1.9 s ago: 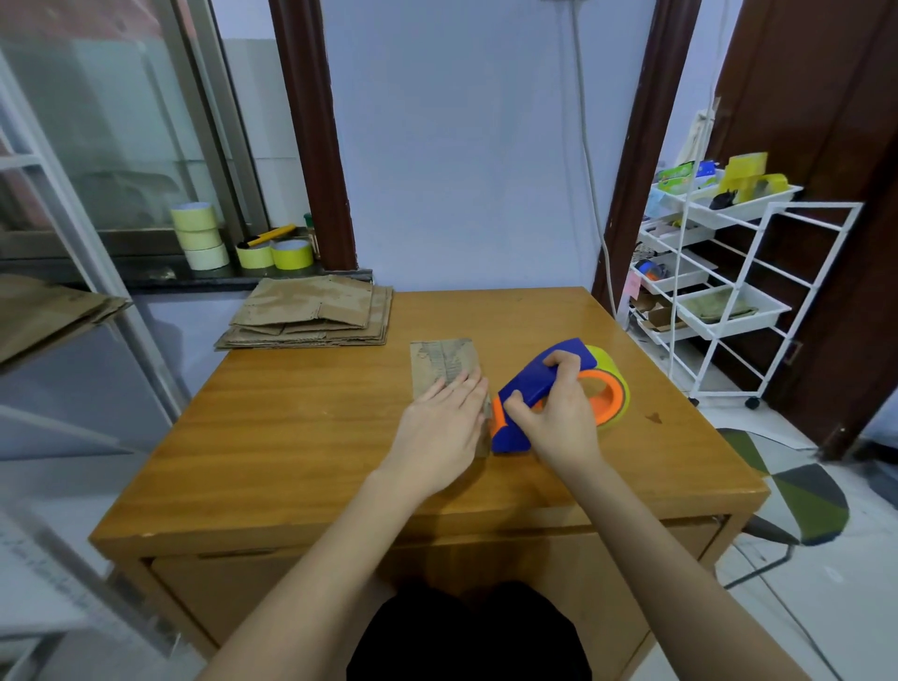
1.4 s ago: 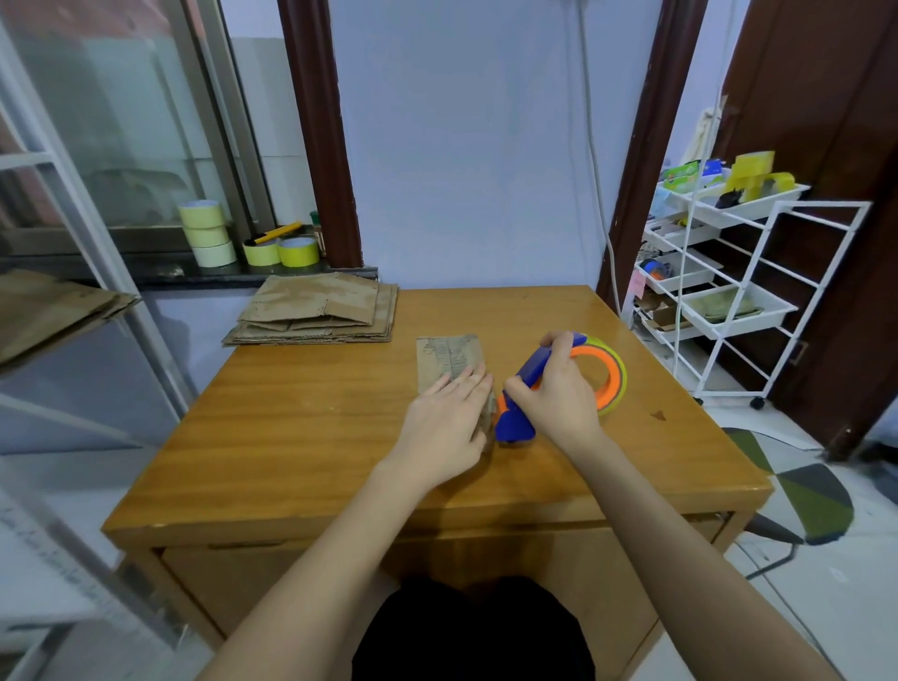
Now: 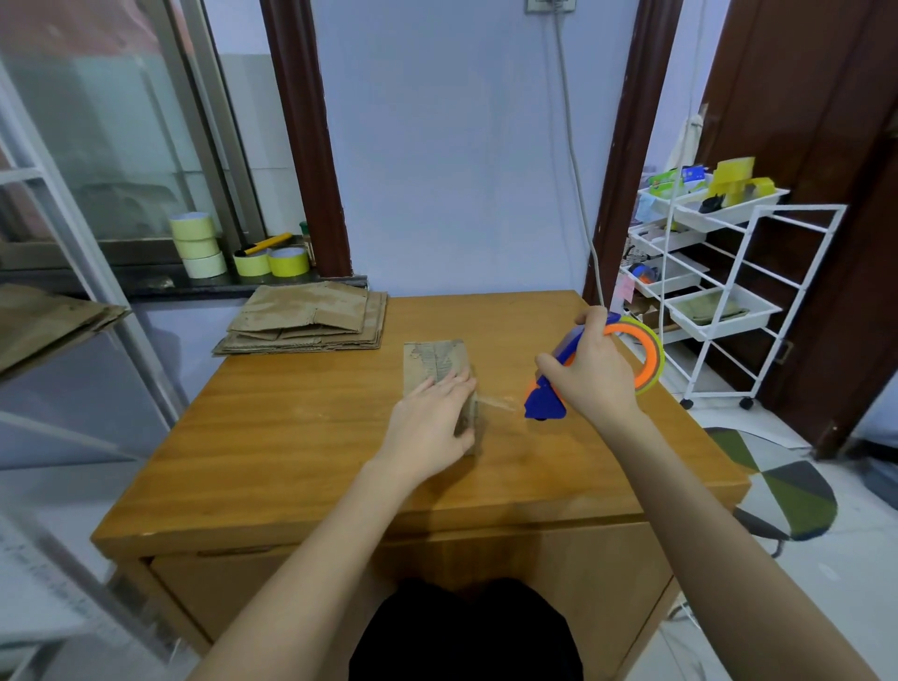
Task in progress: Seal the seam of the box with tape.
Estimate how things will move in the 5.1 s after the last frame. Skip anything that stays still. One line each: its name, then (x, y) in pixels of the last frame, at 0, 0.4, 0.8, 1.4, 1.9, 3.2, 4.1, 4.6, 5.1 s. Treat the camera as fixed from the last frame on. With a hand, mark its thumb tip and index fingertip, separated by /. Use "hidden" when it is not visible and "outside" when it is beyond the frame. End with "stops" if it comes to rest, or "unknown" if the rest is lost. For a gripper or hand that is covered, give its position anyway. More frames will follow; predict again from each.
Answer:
small cardboard box: (439, 385) (439, 384) (440, 384) (439, 381) (439, 386) (441, 401) stops
blue and orange tape dispenser with yellow roll: (595, 364) (612, 379) (578, 358) (532, 364) (554, 407) (557, 415) stops
left hand: (480, 414)/(482, 358) (478, 413)/(480, 360) (479, 411)/(481, 358) (476, 409)/(482, 359) (464, 407)/(480, 363) (412, 403)/(405, 391) (399, 426)/(395, 391) (418, 430)/(430, 396) (421, 412)/(428, 393)
right hand: (545, 355)/(574, 326) (566, 366)/(594, 340) (544, 345)/(575, 292) (526, 406)/(530, 361) (569, 444)/(563, 398) (468, 393)/(466, 384) (503, 430)/(483, 397) (470, 427)/(458, 402) (471, 417)/(461, 401)

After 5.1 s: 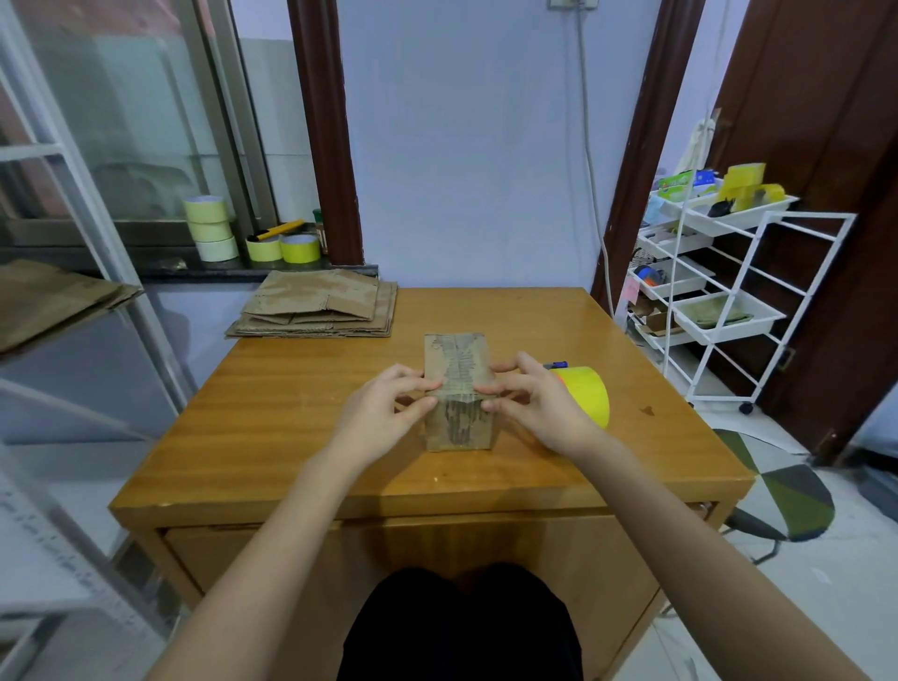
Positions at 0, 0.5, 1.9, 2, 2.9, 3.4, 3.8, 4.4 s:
left hand: (435, 397)/(442, 379) (438, 413)/(444, 380) (443, 394)/(426, 393) (443, 396)/(427, 391) (438, 390)/(437, 385) (463, 365)/(438, 370) (462, 399)/(462, 397) (431, 389)/(423, 386)
right hand: (483, 404)/(474, 389) (484, 416)/(472, 390) (483, 396)/(482, 384) (486, 397)/(481, 385) (489, 399)/(479, 393) (482, 344)/(464, 339) (453, 343)/(443, 337) (458, 363)/(474, 354)

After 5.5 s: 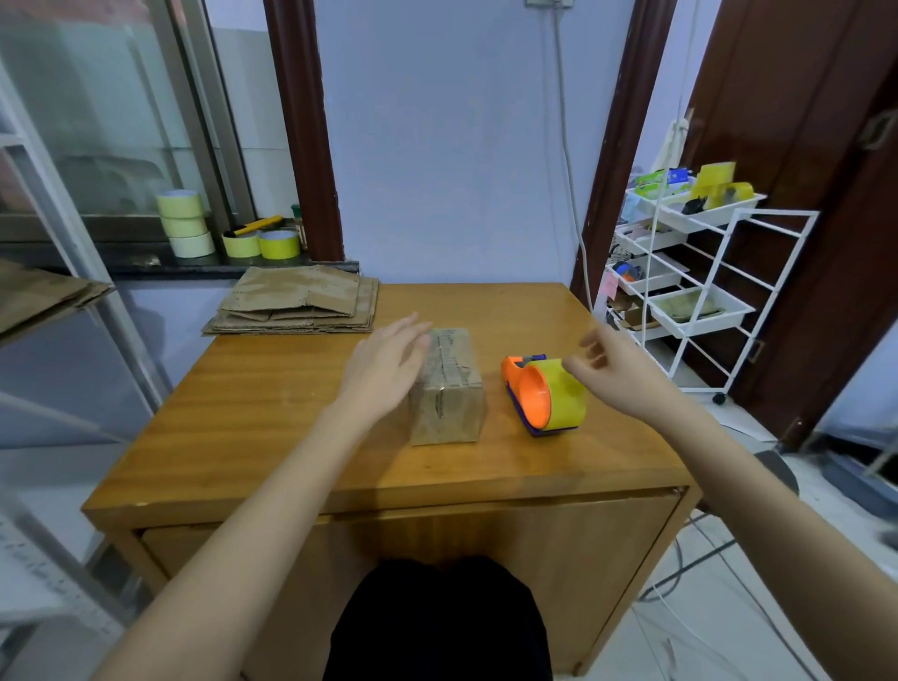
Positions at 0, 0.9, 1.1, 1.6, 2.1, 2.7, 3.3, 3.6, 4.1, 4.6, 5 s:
blue and orange tape dispenser with yellow roll: (544, 393) (563, 399) (573, 375) (555, 361) (537, 383) (573, 372) (544, 357) (532, 360) (532, 359) (530, 359) (597, 338)
left hand: (426, 333)/(429, 314) (523, 428)/(536, 397) (547, 415)/(543, 391) (528, 356)/(542, 337) (526, 335)/(535, 327) (498, 296)/(515, 298) (442, 358)/(464, 373) (441, 360)/(460, 370) (455, 369)/(450, 372) (414, 359)/(419, 384) (358, 370)/(363, 397)
right hand: (562, 358)/(578, 346) (552, 438)/(558, 422) (559, 416)/(568, 398) (539, 395)/(580, 318) (513, 396)/(557, 328) (532, 373)/(568, 316) (535, 347)/(586, 313) (529, 346)/(578, 320) (524, 349)/(579, 323) (530, 344)/(580, 319) (597, 323)/(657, 302)

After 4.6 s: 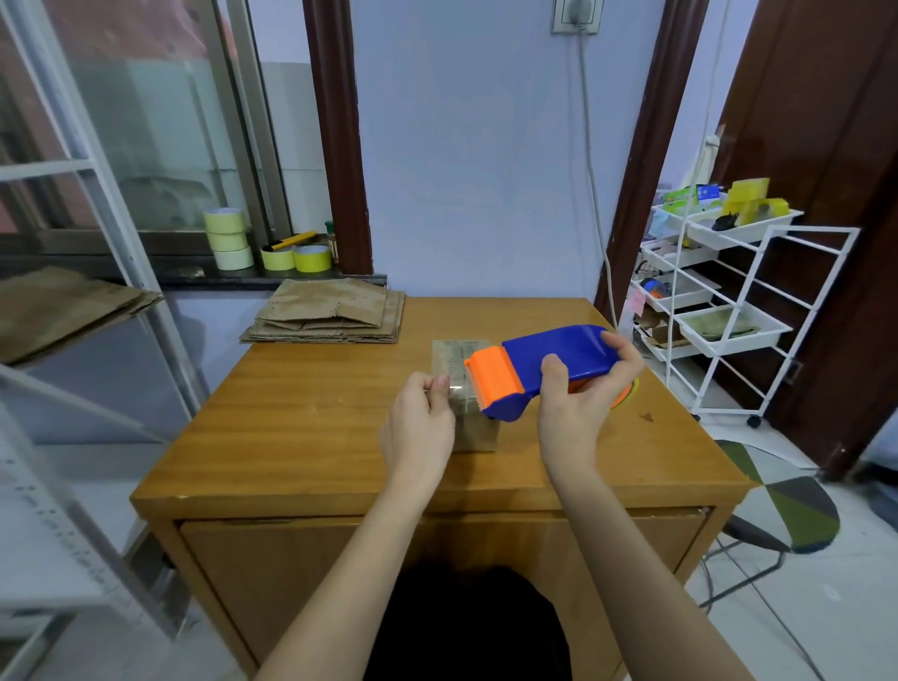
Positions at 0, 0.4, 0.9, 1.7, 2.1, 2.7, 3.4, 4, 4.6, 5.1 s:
blue and orange tape dispenser with yellow roll: (549, 369) (617, 353) (607, 368) (589, 372) (579, 380) (573, 387) (576, 393) stops
left hand: (438, 369)/(442, 392) (384, 377)/(388, 403) (407, 371)/(401, 402) (410, 372)/(400, 400) (404, 382)/(415, 408) (421, 393)/(425, 417) (422, 393)/(426, 426) (468, 452)/(424, 396) (472, 411)/(462, 348) (483, 416)/(496, 350)
right hand: (550, 356)/(599, 332) (617, 337)/(677, 317) (592, 364)/(647, 336) (564, 373)/(607, 340) (559, 380)/(598, 353) (554, 382)/(595, 362) (558, 385)/(594, 368) (557, 383)/(593, 367) stops

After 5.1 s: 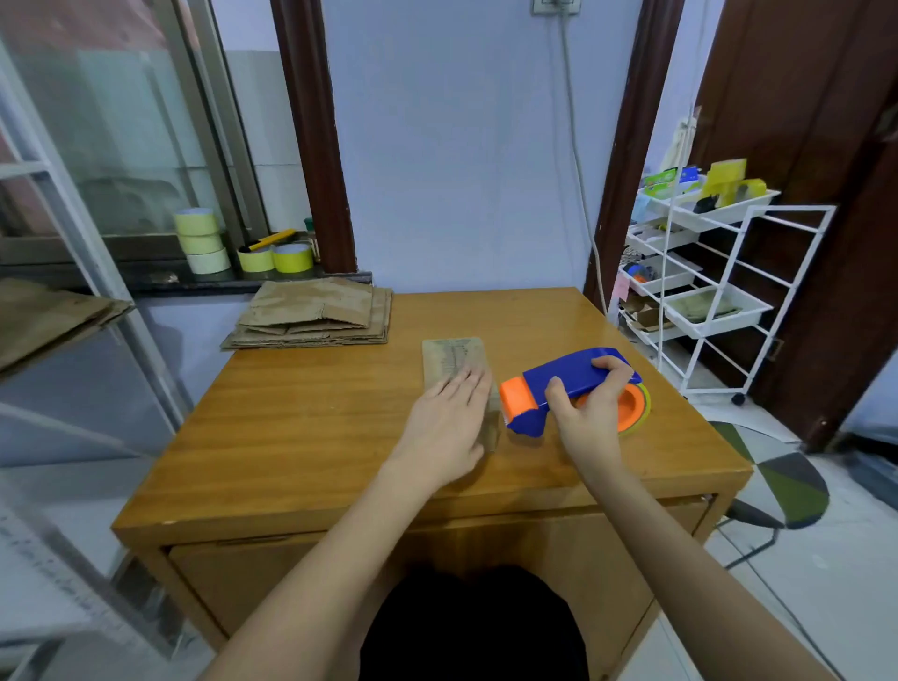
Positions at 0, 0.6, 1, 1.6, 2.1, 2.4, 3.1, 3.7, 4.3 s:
blue and orange tape dispenser with yellow roll: (574, 392) (575, 390) (594, 381) (558, 366) (563, 380) (581, 364) (549, 346) (566, 395) (569, 404)
left hand: (483, 418)/(494, 348) (469, 402)/(475, 371) (475, 402)/(477, 382) (475, 406)/(474, 388) (478, 404)/(476, 382) (483, 404)/(486, 355) (486, 403)/(492, 345) (485, 405)/(488, 355) (484, 380)/(479, 362)
right hand: (553, 378)/(589, 359) (569, 374)/(603, 361) (587, 359)/(623, 349) (517, 355)/(542, 331) (527, 366)/(551, 345) (552, 347)/(573, 319) (527, 379)/(543, 309) (575, 436)/(578, 383) (597, 422)/(608, 372)

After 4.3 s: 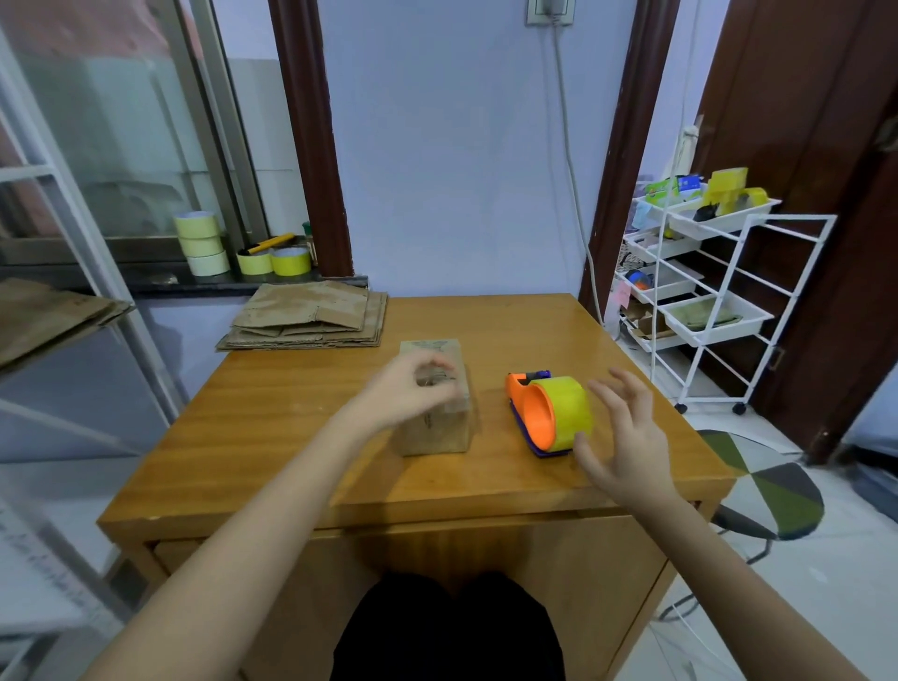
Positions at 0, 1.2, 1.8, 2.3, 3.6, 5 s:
left hand: (465, 383)/(462, 365) (389, 445)/(404, 401) (400, 428)/(407, 410) (402, 424)/(404, 411) (418, 418)/(398, 412) (406, 415)/(404, 412)
right hand: (576, 426)/(588, 377) (474, 431)/(453, 404) (457, 422)/(460, 410) (454, 422)/(456, 408) (456, 418)/(458, 402) (465, 419)/(457, 412)

